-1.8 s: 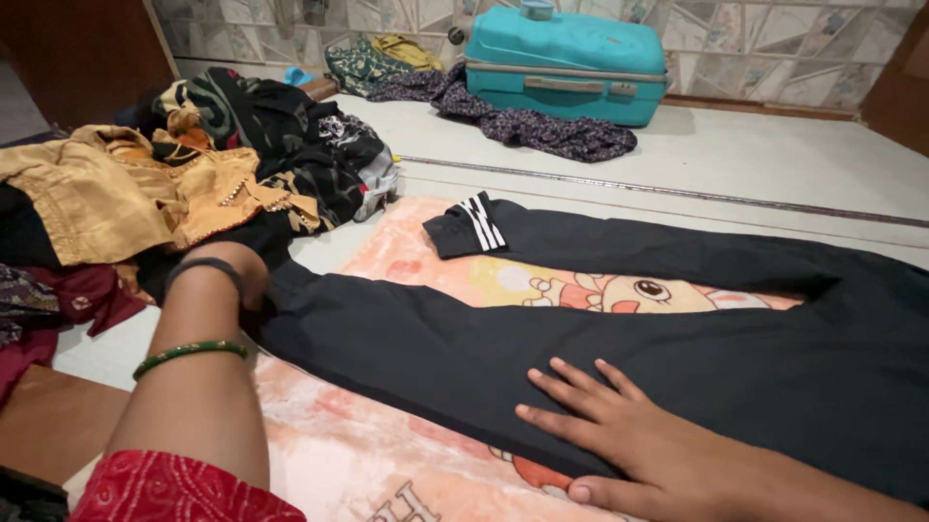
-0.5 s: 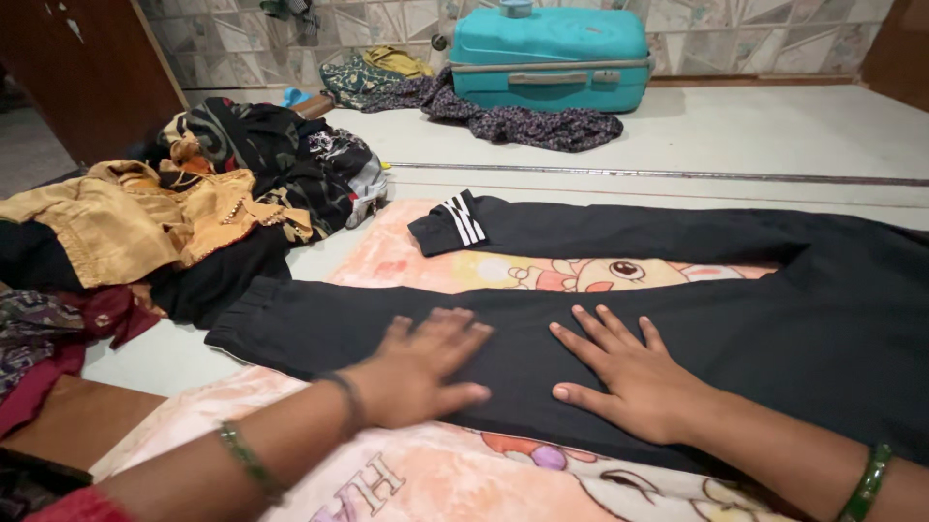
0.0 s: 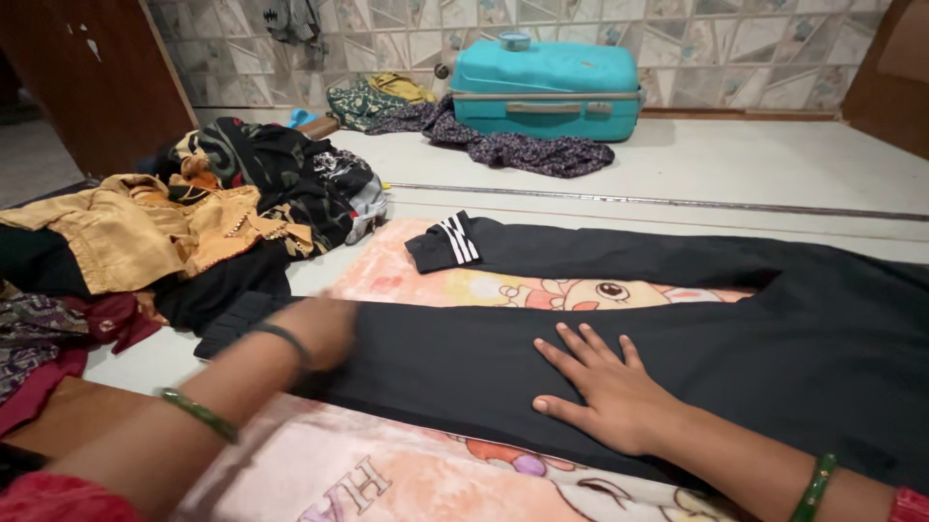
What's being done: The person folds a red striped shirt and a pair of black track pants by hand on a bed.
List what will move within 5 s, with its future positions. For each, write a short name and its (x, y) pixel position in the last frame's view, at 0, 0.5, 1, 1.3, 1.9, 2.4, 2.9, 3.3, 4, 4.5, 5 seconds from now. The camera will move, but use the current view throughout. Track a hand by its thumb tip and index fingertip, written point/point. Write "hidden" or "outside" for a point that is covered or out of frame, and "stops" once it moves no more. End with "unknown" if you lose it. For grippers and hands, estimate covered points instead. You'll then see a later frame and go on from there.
black track pants with white stripes: (697, 355) (697, 355) (697, 355) (697, 355) (697, 355) (713, 370) (725, 364) (732, 398) (700, 401) (641, 375) (609, 361)
left hand: (360, 343)/(359, 321) (411, 343)/(415, 298) (449, 324)/(450, 287) (687, 332)/(696, 296) (740, 395)/(733, 335) (741, 394)/(734, 334) (737, 393)/(730, 336) (741, 392)/(736, 335) (755, 330)/(778, 300) (662, 248)/(663, 235) (677, 448)/(688, 429)
right hand: (540, 406)/(541, 342) (542, 415)/(542, 345) (546, 408)/(543, 351) (635, 437)/(610, 379) (835, 385)/(807, 346) outside outside outside outside outside outside

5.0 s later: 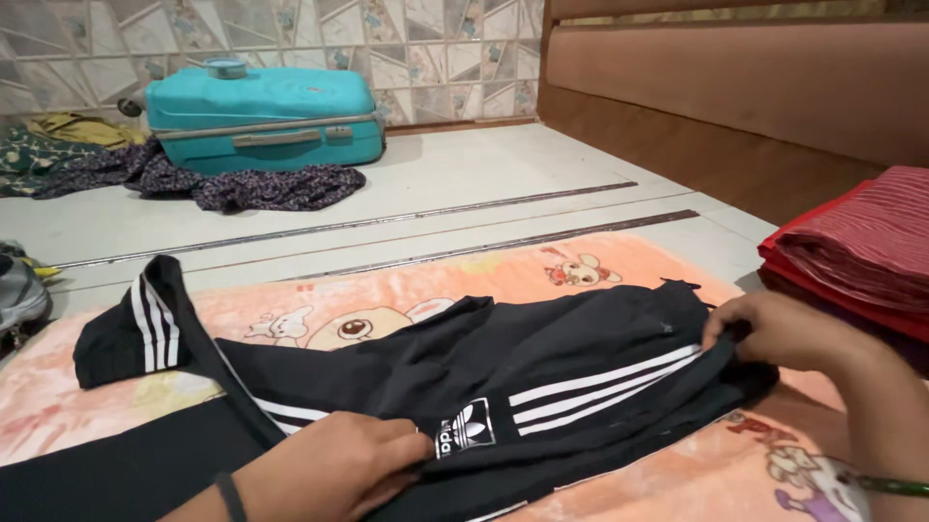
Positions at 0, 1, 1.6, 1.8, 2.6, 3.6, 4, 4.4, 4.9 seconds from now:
black track pants with white stripes: (399, 384) (445, 380) (415, 391) (355, 394) (295, 460) (315, 406) (295, 415) (284, 420) (291, 424)
left hand: (412, 486)/(420, 460) (491, 295)/(460, 283) (417, 284)/(415, 278) (316, 324)/(312, 309) (189, 432)/(196, 420) (36, 399)/(48, 363) outside outside outside
right hand: (745, 359)/(715, 352) (663, 397)/(653, 306) (675, 413)/(653, 313) (672, 403)/(650, 311) (292, 408)/(316, 376) (252, 521)/(231, 501) outside outside outside

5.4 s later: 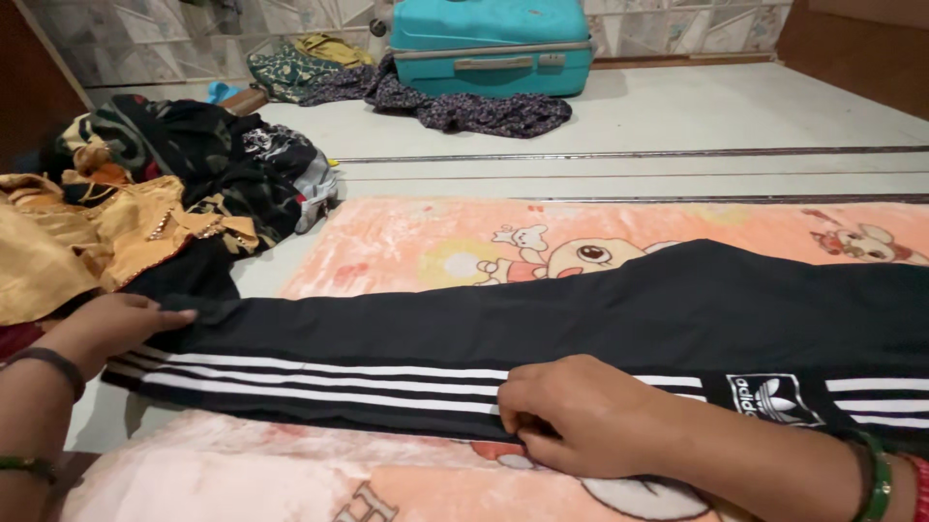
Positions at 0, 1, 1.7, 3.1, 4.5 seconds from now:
black track pants with white stripes: (559, 326) (638, 339) stops
left hand: (188, 317)/(160, 320) (636, 270)/(617, 266) (706, 271)/(697, 267) (710, 322)/(678, 266) (804, 371)/(757, 300)
right hand: (528, 438)/(522, 430) (754, 462)/(735, 449) (729, 353)/(732, 340) (875, 329)/(880, 276) outside

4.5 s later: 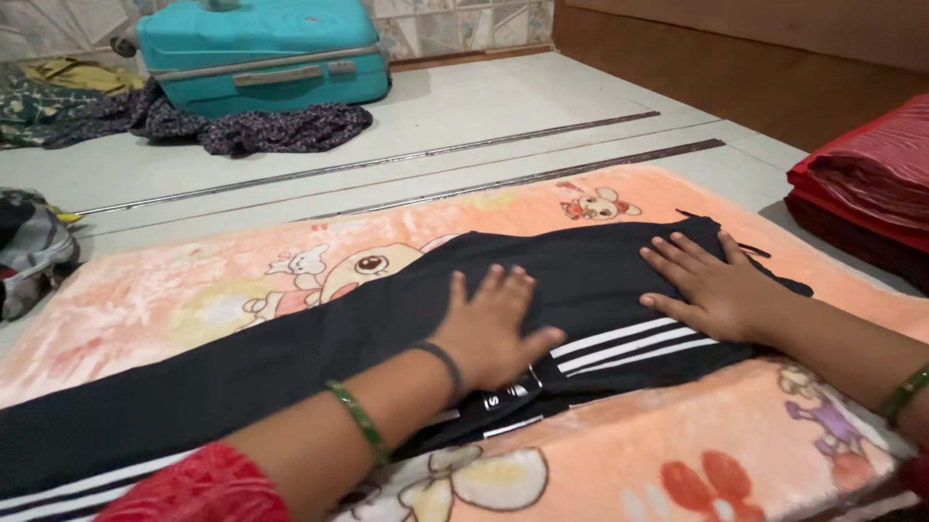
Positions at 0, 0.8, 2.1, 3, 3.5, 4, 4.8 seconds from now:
black track pants with white stripes: (414, 326) (414, 326) (414, 326) (304, 375) (286, 380) (264, 390) (304, 362)
left hand: (550, 335)/(519, 278) (378, 367)/(364, 310) outside outside outside outside outside
right hand: (653, 308)/(651, 254) (499, 327)/(489, 274) (283, 417)/(286, 339) (279, 419)/(281, 345) (282, 416)/(282, 344) (283, 419)/(284, 347) (251, 477)/(228, 389)

